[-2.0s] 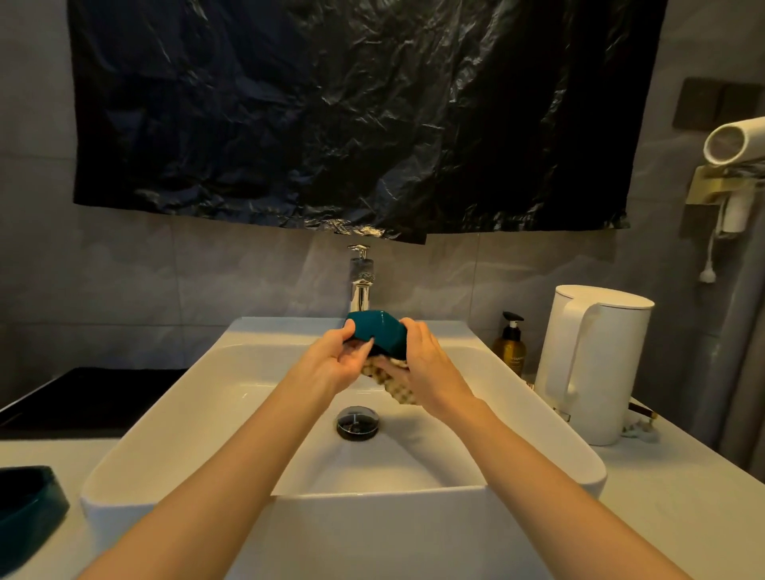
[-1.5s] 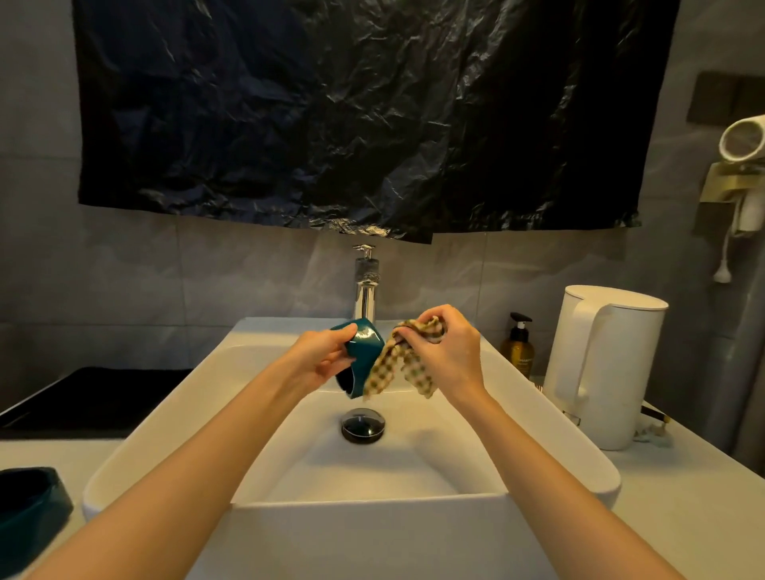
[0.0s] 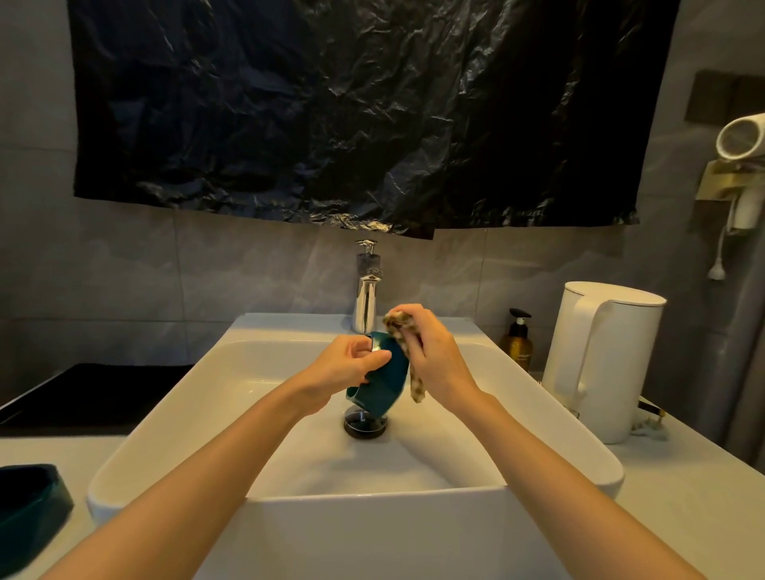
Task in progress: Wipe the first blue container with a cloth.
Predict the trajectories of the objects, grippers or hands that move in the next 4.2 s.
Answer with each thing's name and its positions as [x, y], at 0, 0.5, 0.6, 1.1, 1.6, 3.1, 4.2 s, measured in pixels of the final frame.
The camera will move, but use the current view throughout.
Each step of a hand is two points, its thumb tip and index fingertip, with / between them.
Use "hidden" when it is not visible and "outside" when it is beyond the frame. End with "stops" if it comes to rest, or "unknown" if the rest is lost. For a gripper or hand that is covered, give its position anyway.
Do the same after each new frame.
teal faceted ceramic container: [379, 375] [382, 379] [378, 377] [378, 376] [380, 368] [376, 357] [399, 356]
checkered cloth: [409, 347] [399, 342] [398, 346] [408, 360] [409, 362] [403, 345] [431, 408]
left hand: [391, 348]/[392, 351] [396, 354]/[397, 351] [394, 353]/[393, 351] [392, 354]/[390, 353] [393, 356]/[396, 345] [374, 334]/[383, 334] [401, 349]/[409, 333]
right hand: [403, 326]/[391, 315] [390, 340]/[382, 320] [389, 344]/[385, 332] [395, 339]/[383, 332] [393, 341]/[378, 334] [397, 346]/[385, 337] [405, 318]/[394, 350]

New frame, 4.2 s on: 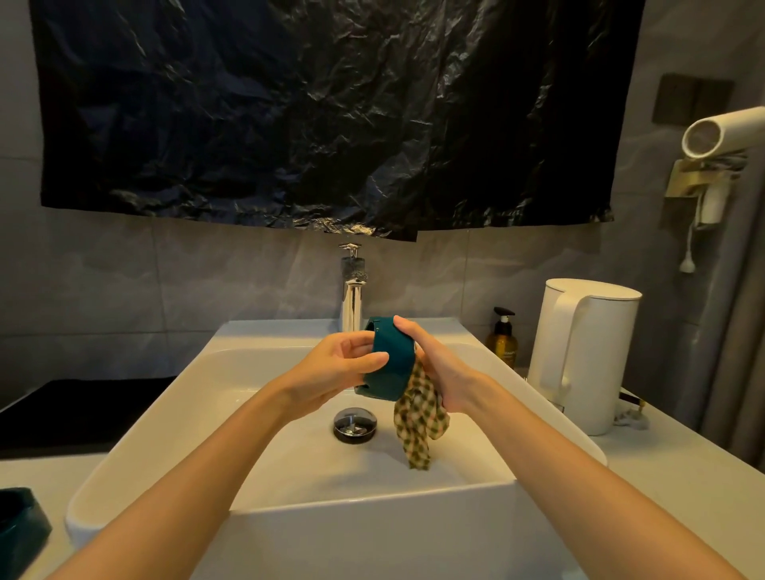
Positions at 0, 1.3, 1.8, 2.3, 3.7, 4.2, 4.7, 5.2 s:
teal faceted ceramic container: [386, 359] [373, 372] [378, 375] [384, 368] [381, 348] [373, 368] [368, 359] [371, 358]
checkered cloth: [420, 409] [400, 336] [396, 337] [395, 333] [412, 359] [393, 336] [390, 352] [392, 358]
left hand: [388, 352]/[395, 335] [388, 367]/[387, 356] [393, 373]/[393, 359] [397, 377]/[399, 355] [388, 342]/[390, 331] [390, 369]/[385, 353] [386, 368]/[386, 351] [388, 379]/[394, 361]
right hand: [391, 321]/[381, 353] [400, 324]/[388, 306] [384, 326]/[377, 320] [384, 331]/[378, 329] [398, 305]/[399, 299] [378, 326]/[376, 313] [371, 346]/[367, 326] [381, 318]/[376, 309]

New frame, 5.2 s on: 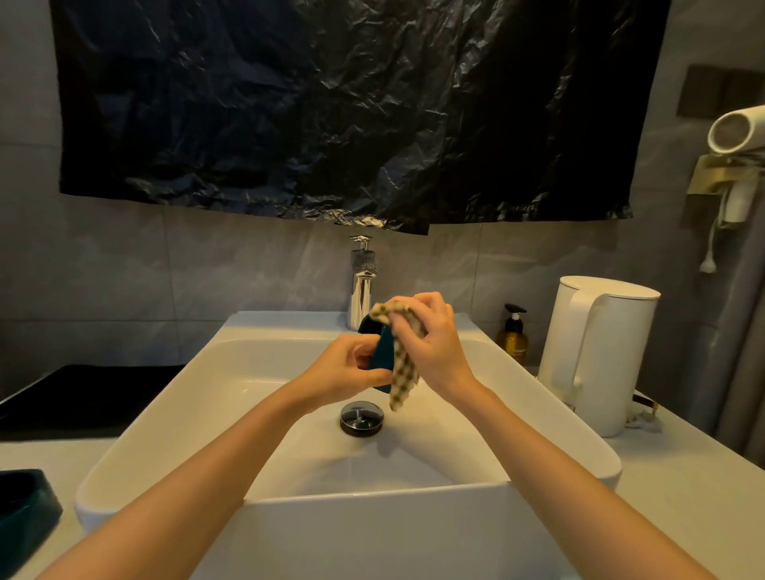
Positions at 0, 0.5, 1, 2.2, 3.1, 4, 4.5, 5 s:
teal faceted ceramic container: [380, 352] [395, 357] [408, 343] [383, 372] [398, 353] [399, 345] [376, 361] [385, 359]
checkered cloth: [402, 353] [419, 343] [444, 344] [397, 341] [426, 358] [417, 379] [384, 314] [414, 378]
left hand: [396, 373]/[403, 356] [403, 389]/[415, 361] [404, 382]/[417, 354] [401, 362]/[404, 352] [405, 358]/[409, 338] [397, 334]/[401, 327] [392, 344]/[393, 336] [400, 354]/[404, 341]
right hand: [391, 311]/[386, 303] [412, 309]/[405, 316] [414, 305]/[389, 332] [375, 334]/[369, 319] [416, 307]/[404, 316] [393, 310]/[402, 305] [385, 326]/[370, 318] [396, 310]/[380, 307]

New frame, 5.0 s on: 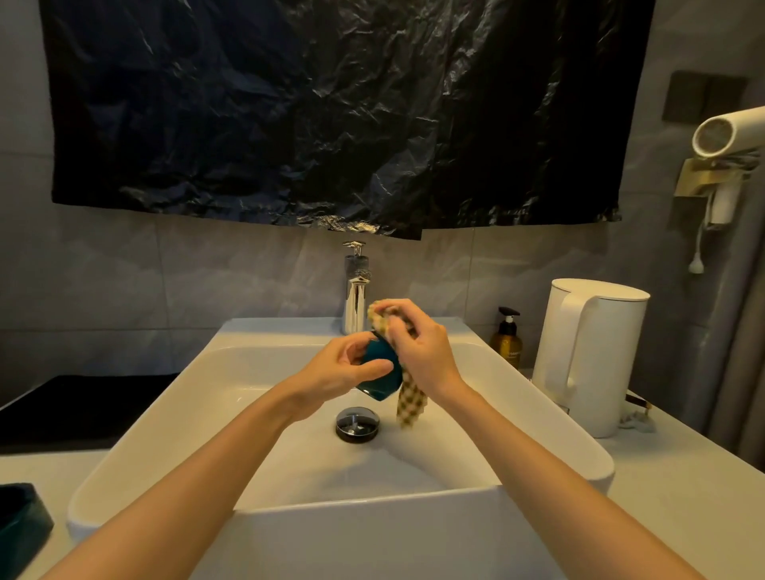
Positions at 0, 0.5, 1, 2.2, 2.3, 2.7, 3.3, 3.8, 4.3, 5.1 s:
teal faceted ceramic container: [379, 365] [382, 342] [362, 355] [352, 336] [350, 337] [333, 321] [333, 321] [334, 328] [340, 345] [350, 348]
checkered cloth: [409, 383] [415, 363] [408, 350] [409, 358] [407, 365] [392, 380] [388, 384] [387, 388] [383, 382] [395, 361]
left hand: [394, 360]/[398, 347] [382, 331]/[390, 320] [367, 330]/[372, 329] [335, 302]/[353, 304] [333, 303]/[349, 304] [312, 292]/[329, 293] [309, 294]/[326, 297] [316, 300]/[330, 300] [338, 312]/[352, 319] [347, 315]/[362, 320]
right hand: [389, 315]/[373, 312] [415, 314]/[400, 321] [393, 316]/[394, 301] [394, 310]/[391, 295] [391, 315]/[390, 300] [381, 333]/[381, 321] [374, 339]/[379, 327] [364, 353]/[372, 336] [360, 343]/[361, 324] [378, 329]/[385, 315]

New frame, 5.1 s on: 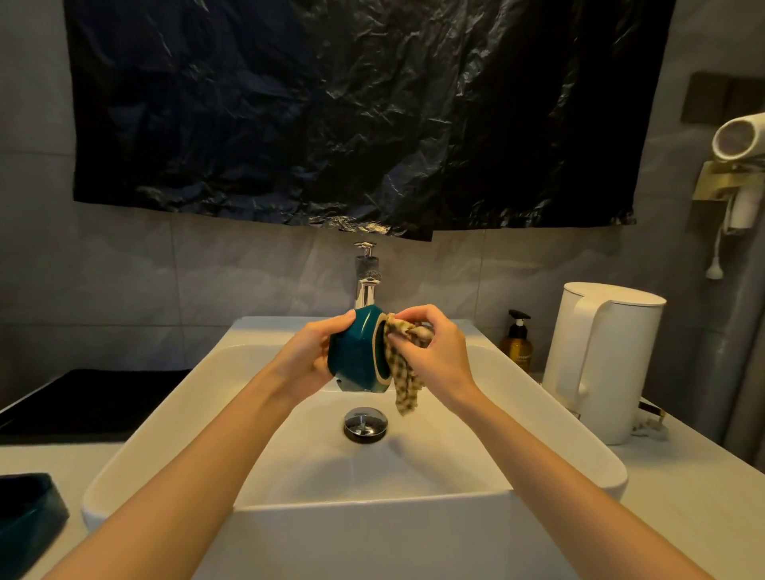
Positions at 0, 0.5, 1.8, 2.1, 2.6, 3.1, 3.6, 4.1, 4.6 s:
teal faceted ceramic container: [360, 348] [361, 347] [360, 346] [357, 350] [357, 352] [365, 357] [371, 346] [388, 365] [398, 343]
checkered cloth: [404, 362] [403, 375] [408, 392] [397, 382] [410, 401] [401, 376] [426, 374] [423, 384] [587, 369]
left hand: [357, 316]/[372, 321] [363, 317]/[374, 320] [354, 313]/[366, 318] [354, 316]/[368, 324] [354, 317]/[363, 324] [367, 325]/[378, 331] [364, 317]/[381, 317] [398, 360]/[403, 348] [409, 372]/[414, 361]
right hand: [387, 330]/[395, 316] [384, 328]/[388, 317] [380, 342]/[380, 329] [374, 334]/[376, 322] [381, 364]/[379, 352] [387, 326]/[390, 315] [419, 325]/[423, 314] [424, 326]/[407, 317] [591, 309]/[568, 296]

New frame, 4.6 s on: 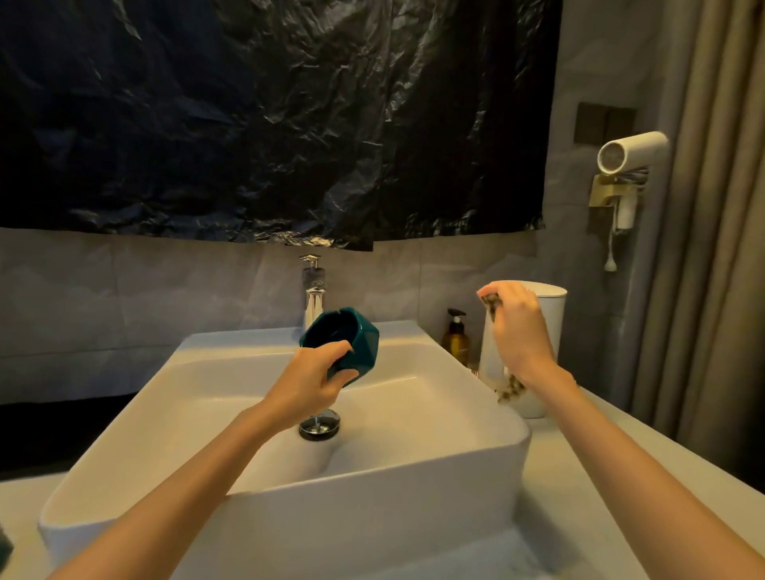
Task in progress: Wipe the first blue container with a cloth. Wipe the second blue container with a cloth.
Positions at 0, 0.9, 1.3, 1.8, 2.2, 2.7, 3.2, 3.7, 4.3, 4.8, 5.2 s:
teal faceted ceramic container: [342, 344] [386, 352] [366, 336] [327, 333] [288, 307] [277, 277] [218, 274] outside outside outside outside
checkered cloth: [502, 353] [540, 443] [540, 443] [540, 443] [540, 443] [540, 443] [540, 443] [540, 443] hidden hidden hidden
left hand: [353, 369]/[357, 358] [372, 418]/[387, 401] [347, 381]/[335, 301] [296, 347]/[289, 301] [262, 324]/[246, 283] [247, 283]/[243, 261] [171, 262]/[167, 266] outside outside outside outside
right hand: [501, 302]/[483, 292] [403, 342]/[404, 352] [387, 337]/[393, 333] [339, 347]/[349, 306] [305, 329]/[310, 281] [298, 276]/[294, 267] [249, 270]/[254, 280] outside outside outside outside

